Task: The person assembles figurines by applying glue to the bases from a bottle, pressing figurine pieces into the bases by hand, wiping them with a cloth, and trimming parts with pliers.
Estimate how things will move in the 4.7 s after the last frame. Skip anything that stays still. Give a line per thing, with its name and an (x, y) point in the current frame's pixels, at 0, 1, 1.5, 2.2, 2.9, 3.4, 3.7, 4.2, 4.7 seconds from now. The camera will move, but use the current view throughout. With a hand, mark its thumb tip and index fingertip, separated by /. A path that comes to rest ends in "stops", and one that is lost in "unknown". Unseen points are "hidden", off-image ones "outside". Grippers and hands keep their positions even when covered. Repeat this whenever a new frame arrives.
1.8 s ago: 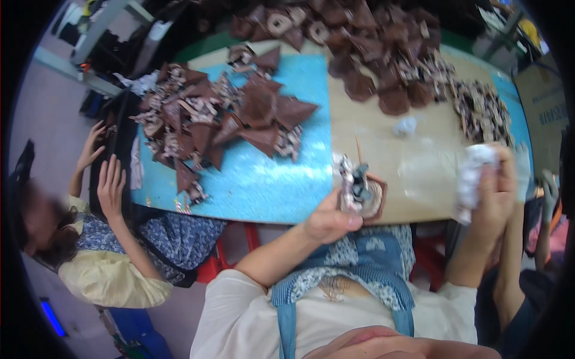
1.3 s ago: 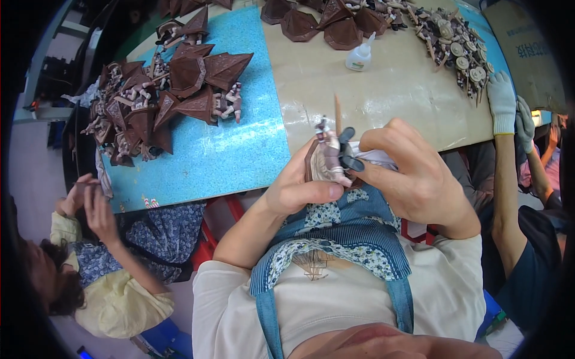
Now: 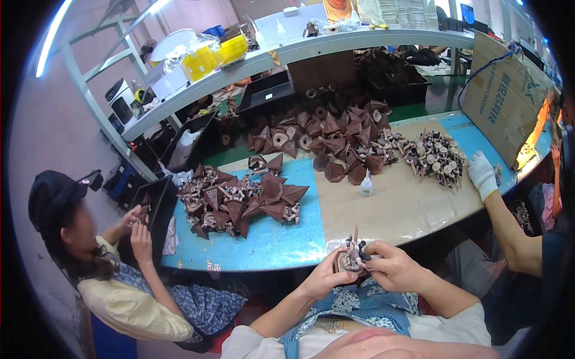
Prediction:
assembled figurine on brown base: (351, 258) (363, 289) (339, 262) (347, 256) (371, 257) (264, 210) (211, 192) hidden hidden
white cloth: (367, 261) (384, 298) (392, 244) (365, 260) (385, 258) (415, 228) (406, 220) (412, 145) (393, 116)
left hand: (355, 276)/(357, 252) (363, 309)/(369, 277) (330, 281)/(353, 248) (348, 274)/(355, 244) (367, 277)/(378, 252) (277, 226)/(255, 200) (220, 195)/(199, 188) (309, 210)/(310, 192) (291, 213)/(294, 206)
right hand: (373, 271)/(362, 265) (380, 299)/(374, 296) (405, 238)/(399, 228) (363, 266)/(357, 252) (380, 265)/(380, 262) (433, 207)/(424, 198) (424, 217)/(418, 196) (438, 131)/(431, 121) (409, 108)/(405, 98)

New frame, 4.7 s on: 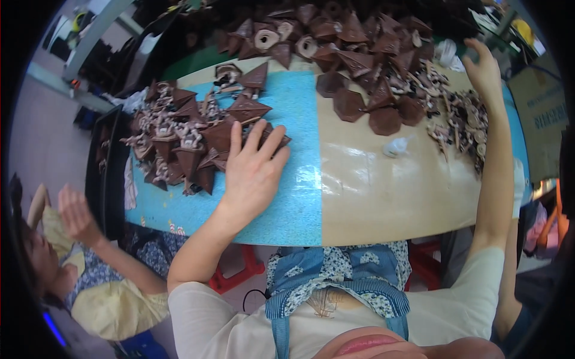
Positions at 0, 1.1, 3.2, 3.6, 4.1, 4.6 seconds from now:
small glue bottle: (395, 147) (395, 147) (395, 147) (395, 146) (408, 153) (427, 194)
brown pointed base with beige socket: (281, 54) (281, 54) (281, 54) (281, 54) (289, 89) (349, 162)
left hand: (274, 163)/(280, 153) (237, 97)/(231, 78) unknown
right hand: (468, 54)/(464, 38) (396, 173)/(411, 138) (403, 168)/(412, 142) (390, 159)/(397, 132) (397, 155)/(400, 142) (422, 190)/(422, 168)

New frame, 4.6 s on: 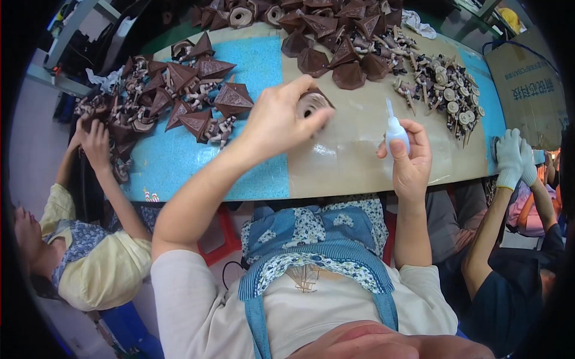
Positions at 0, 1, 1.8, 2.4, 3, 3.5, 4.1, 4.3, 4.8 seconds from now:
small glue bottle: (396, 140) (359, 187) (360, 195) (368, 147) (351, 164) (353, 185) (346, 104) (331, 85) (324, 84)
brown pointed base with beige socket: (314, 109) (320, 182) (320, 189) (289, 177) (294, 156) (291, 161) (283, 161) (285, 166) (302, 183)
left hand: (327, 113)/(307, 99) (340, 213)/(331, 162) (341, 219)/(332, 170) (318, 212)/(293, 156) (302, 180)/(285, 127) (299, 177)/(282, 142) (302, 191)/(269, 137) (294, 195)/(278, 141) (335, 208)/(311, 159)
right hand: (392, 139)/(392, 120) (353, 196)/(357, 176) (356, 204)/(358, 183) (363, 161)/(368, 133) (345, 174)/(345, 148) (347, 195)/(346, 169) (341, 114)/(338, 86) (322, 98)/(322, 73) (406, 100)/(408, 87)

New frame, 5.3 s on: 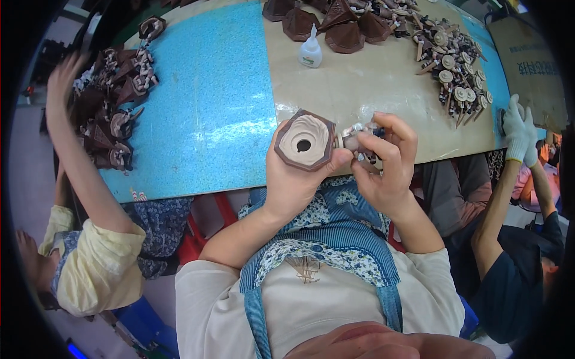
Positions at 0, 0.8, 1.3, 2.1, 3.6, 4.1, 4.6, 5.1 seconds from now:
brown pointed base with beige socket: (305, 141) (299, 163) (317, 164) (335, 179) (331, 175) (329, 189) (329, 171) (327, 202)
small figurine piece with staff: (361, 144) (356, 160) (374, 160) (349, 184) (342, 163) (346, 179) (341, 166) (338, 193)
left hand: (346, 160)/(317, 131) (340, 184)/(316, 144) (343, 198)/(322, 134) (350, 208)/(348, 154) (349, 211)/(350, 155) (352, 223)/(357, 167) (352, 196)/(338, 151) (332, 235)/(355, 183)
right hand: (359, 153)/(368, 128) (356, 169)/(347, 150) (360, 178)/(368, 151) (352, 198)/(341, 179) (361, 172)/(334, 148) (348, 182)/(343, 169) (340, 167)/(343, 161) (347, 201)/(325, 180)

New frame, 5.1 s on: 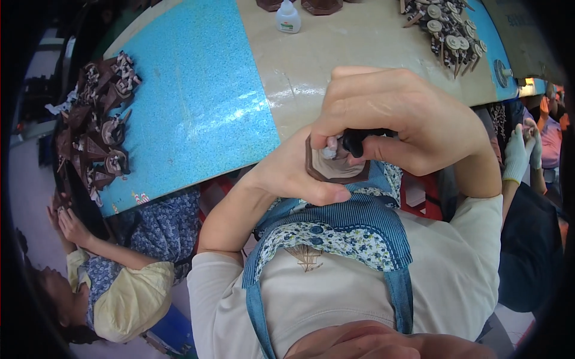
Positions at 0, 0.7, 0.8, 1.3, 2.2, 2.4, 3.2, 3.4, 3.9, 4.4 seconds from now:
brown pointed base with beige socket: (334, 160) (305, 107) (287, 91) (291, 89) (290, 88) (296, 85) (297, 90) (298, 91) (296, 94) (292, 96)
small figurine piece with staff: (344, 144) (301, 77) (282, 64) (286, 66) (287, 62) (292, 62) (289, 59) (290, 59) (291, 59) (301, 72)
yellow-handled pliers: hidden hidden hidden hidden hidden hidden (409, 61) (403, 59) (375, 61) (395, 43)
left hand: (346, 195)/(361, 136) (293, 140)/(335, 84) (284, 117)/(310, 67) (292, 109)/(316, 75) (299, 100)/(319, 67) (298, 99)/(317, 70) (298, 85)/(311, 59) (298, 87)/(312, 61) (301, 87)/(314, 68) (327, 117)/(294, 66)
right hand: (355, 151)/(327, 129) outside unknown

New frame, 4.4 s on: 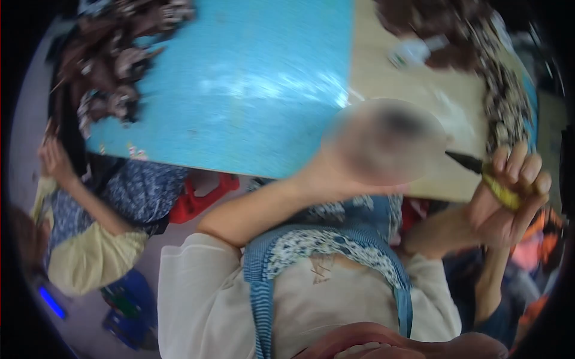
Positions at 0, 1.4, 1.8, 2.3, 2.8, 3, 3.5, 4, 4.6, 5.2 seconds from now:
brown pointed base with beige socket: (373, 148) (374, 180) (371, 184) (370, 181) (375, 182) (373, 183) (362, 183) (362, 180) (378, 177) (380, 149)
small figurine piece with staff: (395, 130) (404, 175) (397, 188) (397, 185) (404, 178) (402, 179) (390, 188) (395, 176) (398, 179) (399, 144)
yellow-handled pliers: (492, 178) (422, 206) (398, 207) (400, 213) (418, 218) (415, 218) (387, 211) (406, 223) (429, 251) (427, 238)
left hand: (398, 193)/(387, 114) (394, 216)/(411, 153) (390, 228)/(405, 165) (390, 222)/(405, 164) (391, 227)/(410, 166) (391, 224)/(408, 163) (384, 225)/(399, 165) (384, 220)/(399, 169) (390, 217)/(407, 167) (399, 188)/(411, 149)
right hand: (544, 205)/(538, 193) (503, 271)/(468, 273) (506, 284)/(452, 290) (498, 301)/(450, 297) (517, 284)/(471, 295) (510, 281)/(465, 288) (494, 298)/(465, 302) (486, 309)/(463, 310) (492, 287)/(461, 269) (489, 248)/(475, 218)

